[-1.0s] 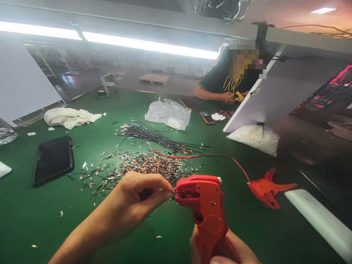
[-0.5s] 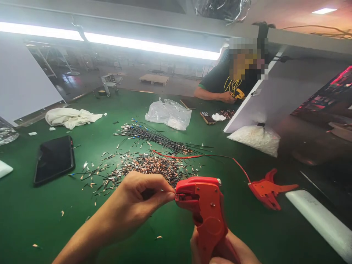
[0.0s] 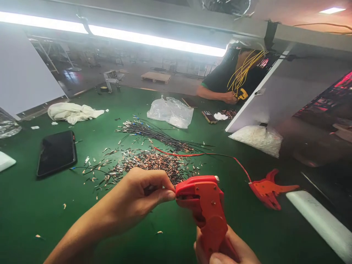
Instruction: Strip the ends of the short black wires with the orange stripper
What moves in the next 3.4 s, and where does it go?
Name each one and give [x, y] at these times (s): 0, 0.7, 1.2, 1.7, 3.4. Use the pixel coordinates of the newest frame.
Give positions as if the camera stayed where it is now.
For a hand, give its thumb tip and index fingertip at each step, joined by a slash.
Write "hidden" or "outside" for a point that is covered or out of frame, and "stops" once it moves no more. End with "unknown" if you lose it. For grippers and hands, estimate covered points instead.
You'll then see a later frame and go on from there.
orange wire stripper: [209, 209] [213, 202] [211, 203] hidden [209, 213]
black wire with blue tip: [113, 175] [115, 175] [114, 186] [112, 190] [110, 180]
left hand: [173, 194]/[169, 204] [173, 187]/[170, 199] [170, 185]/[167, 201] [173, 184]/[171, 198] [161, 199]/[162, 211]
right hand: [212, 262]/[204, 259] [214, 245]/[206, 256] [210, 244]/[201, 254] unknown

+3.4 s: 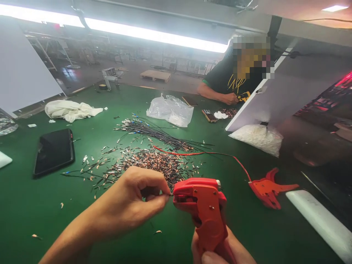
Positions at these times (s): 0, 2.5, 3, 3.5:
orange wire stripper: [208, 213] [204, 223] [210, 203] [208, 213]
black wire with blue tip: [107, 180] [94, 201] [100, 193] [106, 189]
left hand: [160, 198]/[161, 211] [159, 207]/[149, 213] [171, 198]/[171, 195] [169, 196]/[167, 206]
right hand: [203, 257]/[187, 239] outside/[186, 247] [207, 240]/[209, 258] outside

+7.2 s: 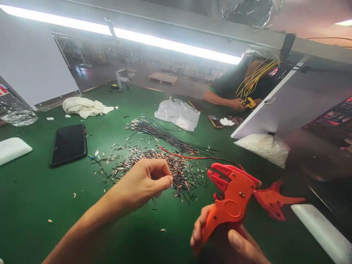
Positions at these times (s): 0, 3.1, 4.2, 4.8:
orange wire stripper: [234, 199] [207, 185] [208, 187] [209, 190]
black wire with blue tip: [117, 185] [134, 200] stops
left hand: [174, 182]/[168, 188] [198, 209]/[196, 207] [200, 208]/[199, 206] [203, 204]/[203, 197]
right hand: [233, 226]/[206, 219] [207, 201]/[201, 197] [206, 195]/[203, 191] [208, 190]/[206, 191]

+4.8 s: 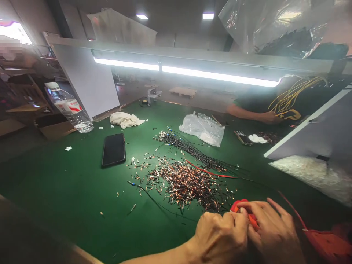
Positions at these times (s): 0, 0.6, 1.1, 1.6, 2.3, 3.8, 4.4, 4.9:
orange wire stripper: [246, 214] [254, 220] [260, 230] [260, 230] [267, 234] [278, 201] [262, 203] [265, 203]
black wire with blue tip: [165, 210] [163, 203] [167, 197] [160, 186] [163, 183] [166, 179] [166, 181] [170, 188]
left hand: [239, 229]/[237, 220] [223, 221]/[233, 218] [220, 221]/[238, 229] [213, 196]/[217, 207] [209, 189]/[213, 197] [200, 178]/[214, 180] [211, 183]/[218, 187] [220, 200]/[225, 204]
right hand: [245, 214]/[241, 214] [238, 203]/[235, 207] [248, 192]/[241, 195] [236, 183]/[229, 176] outside/[263, 233] [266, 233]/[246, 200] [255, 229]/[234, 209] [258, 241]/[239, 213]

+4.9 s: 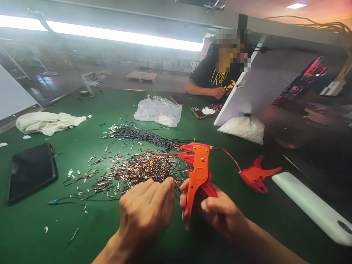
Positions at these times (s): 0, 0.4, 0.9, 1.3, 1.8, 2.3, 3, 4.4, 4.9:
orange wire stripper: [199, 175] [191, 183] [190, 187] [188, 188] [187, 188] [192, 180] [202, 177] [201, 179] [221, 172]
black wire with blue tip: [102, 201] [100, 206] [110, 213] [111, 213] [110, 215] [109, 205] [113, 192] hidden [174, 184]
left hand: [169, 185]/[173, 187] [170, 186]/[173, 193] [177, 191]/[178, 211] [178, 194]/[177, 210] [178, 193]/[174, 212] [175, 186]/[177, 195] [171, 184]/[175, 191] unknown
right hand: [202, 208]/[187, 189] [195, 221]/[183, 204] [188, 217]/[183, 220] [188, 207]/[184, 218] [187, 200]/[190, 220] [196, 200]/[184, 212] [205, 209]/[182, 201] [206, 204]/[183, 192] [222, 204]/[197, 186]

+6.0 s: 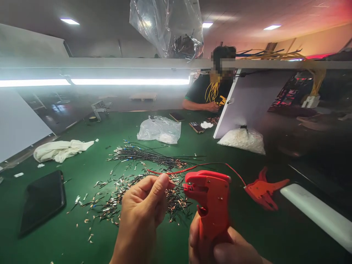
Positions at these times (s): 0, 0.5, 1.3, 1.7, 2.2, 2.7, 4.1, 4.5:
orange wire stripper: [213, 207] [210, 213] [209, 209] [211, 204] [207, 208] [205, 209] [204, 212] [202, 213]
black wire with blue tip: [121, 187] [121, 191] [118, 202] [113, 215] [106, 217] [106, 203] stops
left hand: [168, 173]/[170, 190] [174, 177]/[170, 198] [173, 180]/[172, 205] [164, 184]/[167, 191] [165, 189]/[169, 201] [162, 190]/[169, 201] [160, 197]/[162, 208] [160, 195]/[167, 206]
right hand: [217, 255]/[195, 243] outside/[186, 258] [206, 258]/[202, 250] [213, 242]/[208, 242] [210, 246]/[203, 253] [207, 248]/[202, 262] [207, 252]/[191, 258] [208, 256]/outside

